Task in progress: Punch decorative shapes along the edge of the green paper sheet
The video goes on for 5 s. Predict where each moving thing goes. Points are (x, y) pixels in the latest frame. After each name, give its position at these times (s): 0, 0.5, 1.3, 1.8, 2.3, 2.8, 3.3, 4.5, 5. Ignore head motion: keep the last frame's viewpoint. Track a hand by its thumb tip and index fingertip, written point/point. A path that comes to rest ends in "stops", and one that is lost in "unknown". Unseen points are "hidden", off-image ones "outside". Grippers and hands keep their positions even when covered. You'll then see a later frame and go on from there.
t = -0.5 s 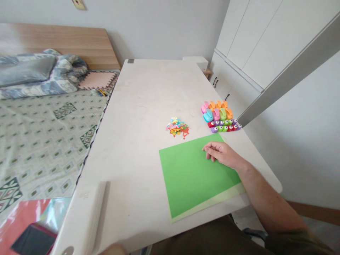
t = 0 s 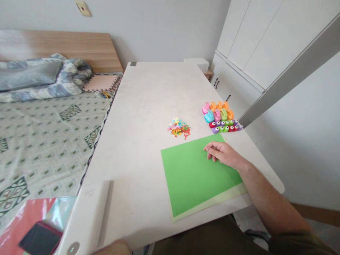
green paper sheet: (198, 173) (198, 173) (198, 173) (201, 172) (201, 172) (201, 173) (202, 173) (194, 154) (198, 143)
pale green paper stack: (211, 202) (211, 202) (211, 202) (211, 202) (211, 202) (211, 202) (212, 203) (204, 186) (199, 158)
right hand: (206, 150)/(205, 152) (206, 150)/(205, 153) (206, 150)/(205, 153) (208, 149)/(206, 152) (210, 150)/(207, 152) (213, 144)/(210, 146) (227, 134)/(226, 134) unknown

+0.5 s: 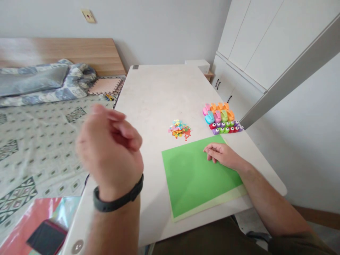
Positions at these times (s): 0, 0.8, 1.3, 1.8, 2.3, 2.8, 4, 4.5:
green paper sheet: (199, 174) (199, 174) (201, 173) (202, 173) (201, 175) (202, 174) (193, 156) (198, 144)
pale green paper stack: (211, 203) (211, 203) (211, 203) (211, 203) (211, 203) (213, 204) (203, 186) (199, 160)
right hand: (206, 151)/(205, 154) (206, 151)/(205, 154) (208, 151)/(206, 153) (210, 151)/(207, 153) (213, 146)/(210, 147) (227, 135)/(227, 136) unknown

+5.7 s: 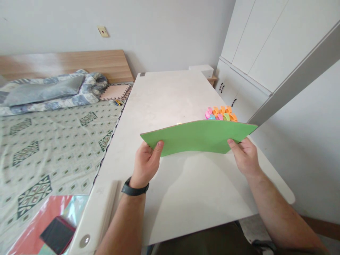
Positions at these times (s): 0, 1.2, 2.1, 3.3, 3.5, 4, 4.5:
green paper sheet: (197, 137) (196, 138) (196, 136) (200, 173) (201, 173) (203, 178) (199, 172)
left hand: (164, 143)/(164, 135) (164, 143)/(164, 133) (164, 143)/(165, 133) (174, 164)/(170, 167) (168, 157)/(163, 162) (170, 160)/(163, 164) (167, 156)/(162, 160)
right hand: (229, 141)/(229, 131) (230, 141)/(230, 131) (230, 141)/(230, 132) (222, 157)/(222, 155) (223, 157)/(222, 157) (225, 161)/(222, 156) (223, 158)/(221, 155)

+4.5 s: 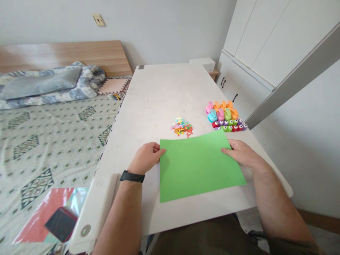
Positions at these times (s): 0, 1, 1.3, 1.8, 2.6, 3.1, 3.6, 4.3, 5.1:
green paper sheet: (199, 166) (202, 169) (202, 170) (202, 171) (202, 171) (203, 172) (202, 171) (199, 168) (199, 169)
pink craft punch: (209, 108) (209, 108) (209, 108) (209, 108) (209, 108) (208, 107) (197, 113) (172, 128) (176, 132)
left hand: (166, 150)/(161, 154) (168, 154)/(163, 156) (167, 154)/(162, 156) (166, 155)/(162, 155) (166, 155)/(163, 156) (165, 154)/(163, 156) (164, 153)/(163, 157) (170, 148)/(168, 150) (171, 147)/(171, 151)
right hand: (222, 153)/(220, 149) (227, 145)/(232, 150) (228, 143)/(232, 148) (229, 135)/(233, 141) (225, 115)/(227, 116) (208, 103)/(212, 103) unknown

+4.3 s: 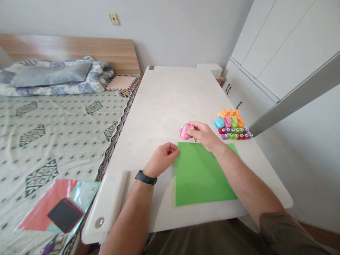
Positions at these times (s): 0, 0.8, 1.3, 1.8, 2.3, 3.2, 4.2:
pink craft punch: (185, 132) (189, 136) (188, 135) (188, 135) (185, 140) hidden (186, 144)
right hand: (185, 130)/(186, 125) (189, 134)/(187, 132) (189, 132)/(187, 130) (188, 132)/(187, 132) (185, 136)/(183, 135) unknown

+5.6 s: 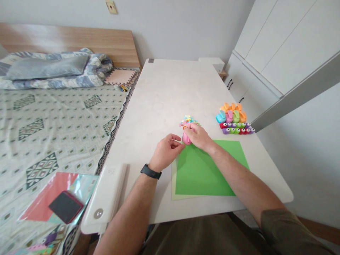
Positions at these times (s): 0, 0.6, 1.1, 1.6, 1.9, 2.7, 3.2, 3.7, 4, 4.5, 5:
pink craft punch: (186, 138) (186, 138) (186, 138) (187, 139) (185, 137) (195, 123) (193, 121) (199, 121) (200, 121) (198, 122) hidden
left hand: (185, 146)/(181, 142) (186, 146)/(181, 142) (186, 147)/(182, 142) (186, 147)/(182, 142) (185, 146)/(181, 142) (184, 148)/(184, 148) stops
right hand: (185, 129)/(187, 134) (184, 127)/(188, 135) (184, 127)/(188, 135) (185, 128)/(187, 134) (182, 128)/(184, 133) (197, 111)/(197, 117) (194, 111)/(196, 116) (201, 111)/(199, 117) (201, 112)/(196, 118) (200, 111)/(202, 119) unknown

